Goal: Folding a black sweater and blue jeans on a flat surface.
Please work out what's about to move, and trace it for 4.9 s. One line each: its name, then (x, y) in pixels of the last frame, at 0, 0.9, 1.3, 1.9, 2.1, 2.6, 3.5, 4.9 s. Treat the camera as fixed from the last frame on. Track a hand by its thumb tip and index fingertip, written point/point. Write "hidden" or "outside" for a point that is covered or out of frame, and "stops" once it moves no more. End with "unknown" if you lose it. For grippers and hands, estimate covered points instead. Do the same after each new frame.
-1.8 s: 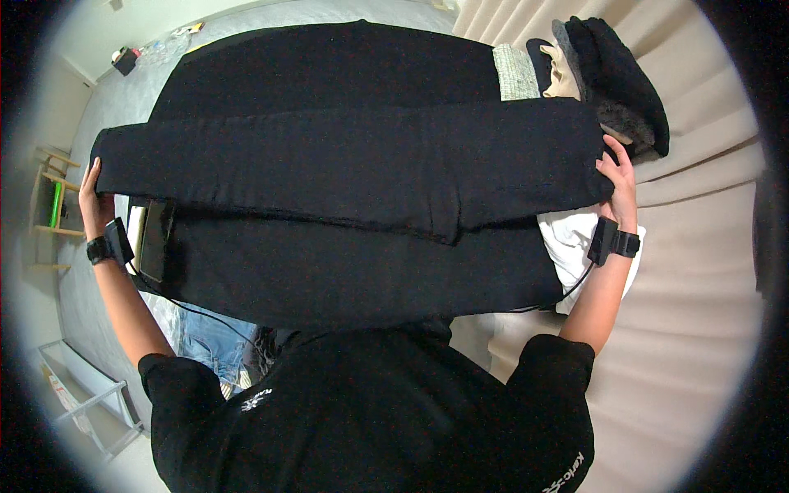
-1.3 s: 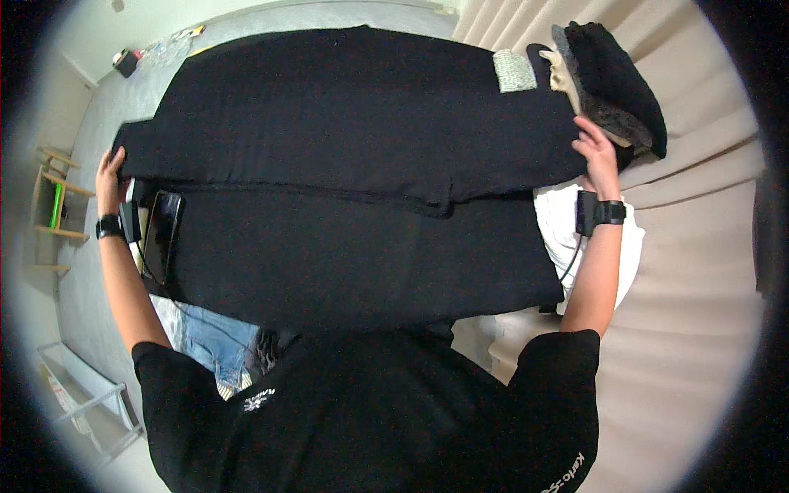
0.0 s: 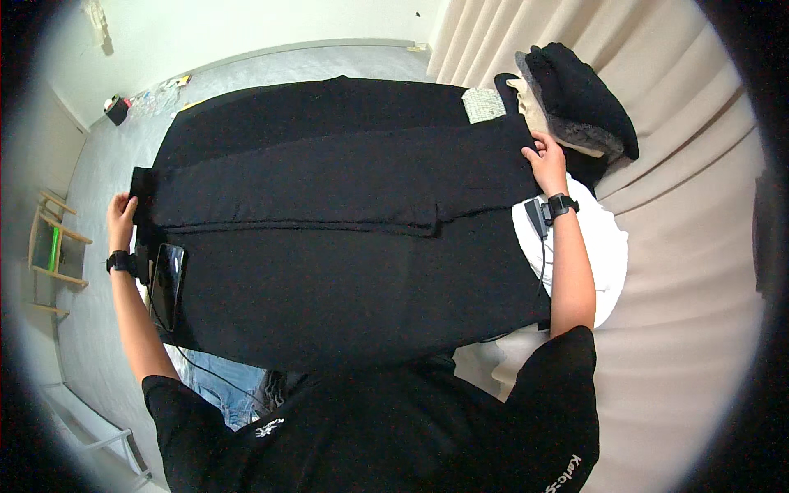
black trousers: (364, 179) (369, 223) (348, 232) (341, 237) (346, 236) (345, 200) stops
left hand: (134, 200)/(132, 198) (105, 264)/(123, 257) (128, 298)/(127, 280) (111, 299)/(114, 286) (126, 305)/(128, 297) (162, 215)/(169, 202) (309, 240)/(312, 230) (318, 194)/(327, 190)
right hand: (526, 152)/(535, 135) (584, 219)/(586, 206) (593, 215)/(585, 205) (582, 225)/(582, 213) (575, 232)/(574, 222) (539, 190)/(533, 173) (389, 208)/(383, 203) (306, 322)/(308, 322)

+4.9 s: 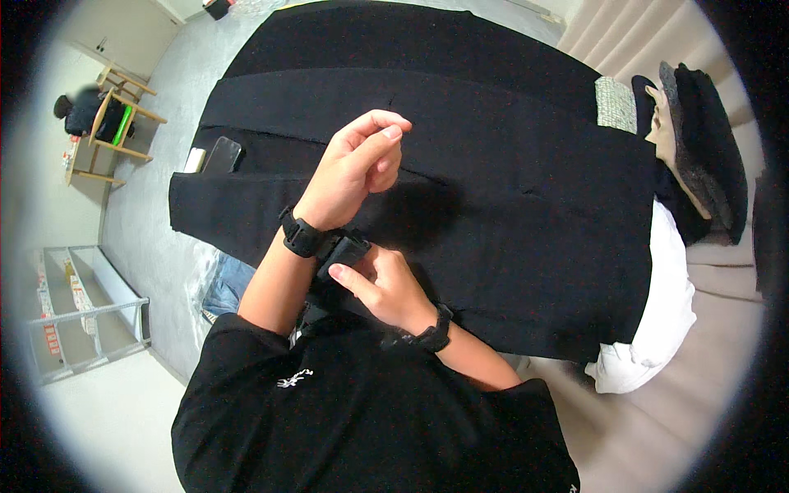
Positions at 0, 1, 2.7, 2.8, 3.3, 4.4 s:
left hand: (395, 130)/(408, 128) (419, 186)/(427, 189) (431, 226)/(447, 184) (430, 236)/(449, 197) (426, 230)/(450, 193) (424, 216)/(442, 204)
right hand: (337, 269)/(340, 268) (431, 180)/(426, 189) (438, 207)/(420, 215) (437, 217)/(419, 226) (427, 219)/(415, 221) (431, 229)/(439, 243)

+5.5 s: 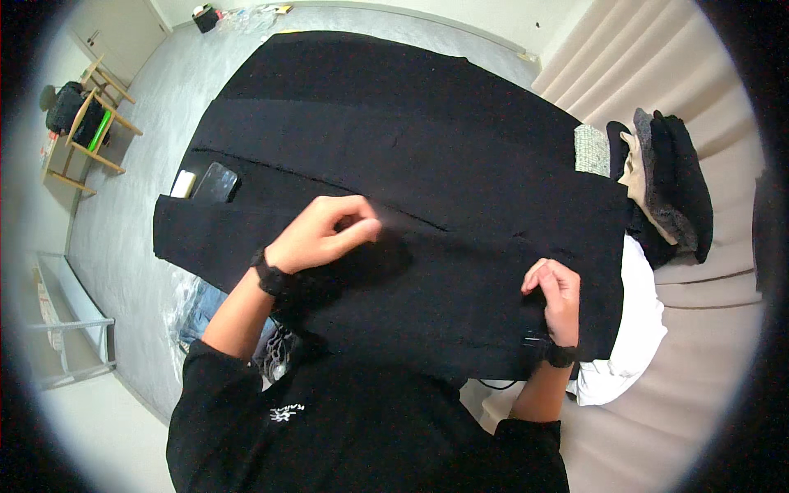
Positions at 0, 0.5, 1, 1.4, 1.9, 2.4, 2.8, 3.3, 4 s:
left hand: (375, 225)/(370, 231) (337, 179)/(331, 182) (340, 183)/(334, 182) (339, 182)/(338, 182) (330, 178)/(338, 186) (337, 188)/(345, 193) (351, 208)/(360, 204) (359, 227)/(364, 226) (362, 230)/(371, 226)
right hand: (541, 270)/(532, 289) (547, 236)/(549, 237) (544, 245)/(549, 244) (543, 245)/(543, 241) (535, 241)/(540, 238) (531, 243)/(531, 238) (509, 259)/(506, 243) (505, 268)/(501, 252) (505, 266)/(501, 256)

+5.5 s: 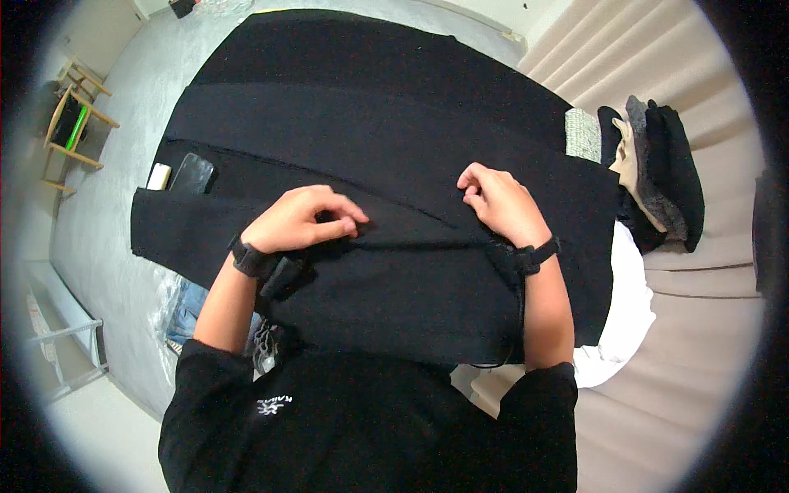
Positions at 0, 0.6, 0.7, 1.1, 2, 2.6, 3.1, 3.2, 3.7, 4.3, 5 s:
black trousers: (407, 207) (407, 207) (407, 207) (397, 200) (415, 210) (412, 212) (412, 205) (411, 206) (408, 203) (412, 207) (426, 208)
left hand: (351, 229)/(359, 218) (350, 230)/(364, 214) (340, 211)/(349, 197) (185, 116)/(175, 106) (200, 87)/(198, 72) (339, 221)/(330, 210) (341, 206)/(327, 197) (342, 207)/(329, 200) (342, 205)/(332, 198) (370, 210)/(385, 195) (420, 235)/(456, 202)
right hand: (472, 194)/(469, 185) (464, 175)/(467, 163) (461, 196)/(463, 181) (472, 244)/(474, 224) (465, 281)/(466, 254) (483, 236)/(483, 226) (483, 227)/(485, 219) (483, 228)/(485, 221) (487, 232)/(486, 222) (476, 247)/(476, 232) (460, 275)/(462, 243)

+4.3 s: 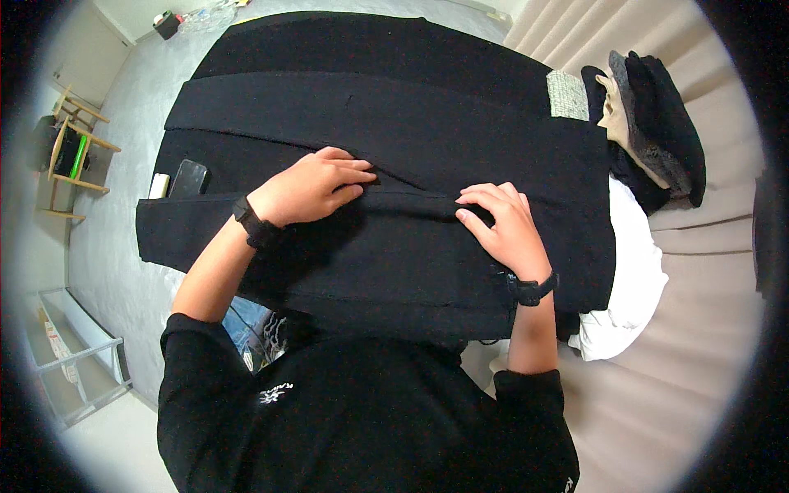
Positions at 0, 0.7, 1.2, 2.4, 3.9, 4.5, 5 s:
black trousers: (401, 185) (414, 184) (418, 181) (394, 180) stops
left hand: (357, 190)/(371, 174) (408, 209)/(439, 172) (420, 198)/(449, 144) (309, 182)/(318, 183) (293, 165)/(302, 165) (277, 173)/(284, 168) (173, 270)/(180, 225)
right hand: (466, 216)/(465, 202) (451, 245)/(451, 212) (442, 249)/(442, 218) (497, 211)/(490, 195) (512, 201)/(505, 197) (503, 208)/(498, 202) (511, 291)/(519, 259)

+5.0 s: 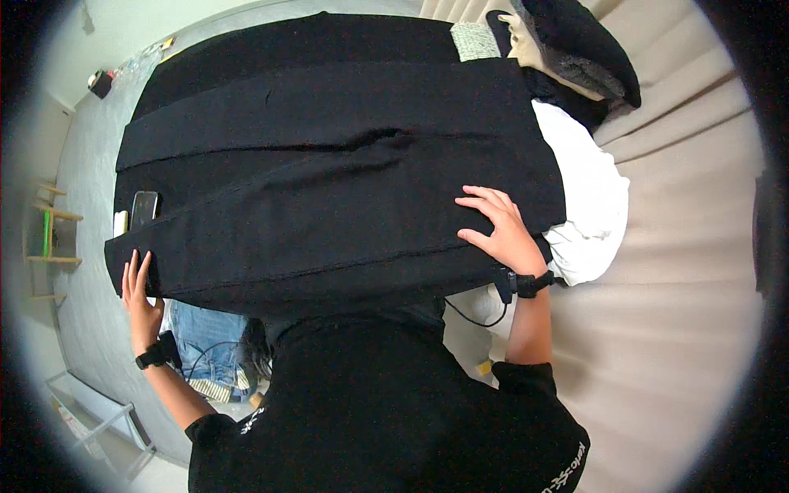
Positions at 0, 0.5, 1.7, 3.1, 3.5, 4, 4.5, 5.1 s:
black trousers: (351, 154) (346, 158) (327, 117) (326, 105) (314, 158) (313, 171) (308, 171) (351, 172)
left hand: (151, 303)/(147, 256) (125, 293)/(123, 273) (108, 146)/(99, 146) (72, 146)/(71, 136) (62, 189)/(68, 188) (99, 214)/(99, 208) (82, 219)/(73, 206) (318, 208)/(331, 182)
right hand: (467, 234)/(465, 202) (549, 240)/(544, 204) (539, 87)/(546, 83) (564, 76)/(568, 78) (522, 125)/(531, 120) (506, 148)/(511, 141) stops

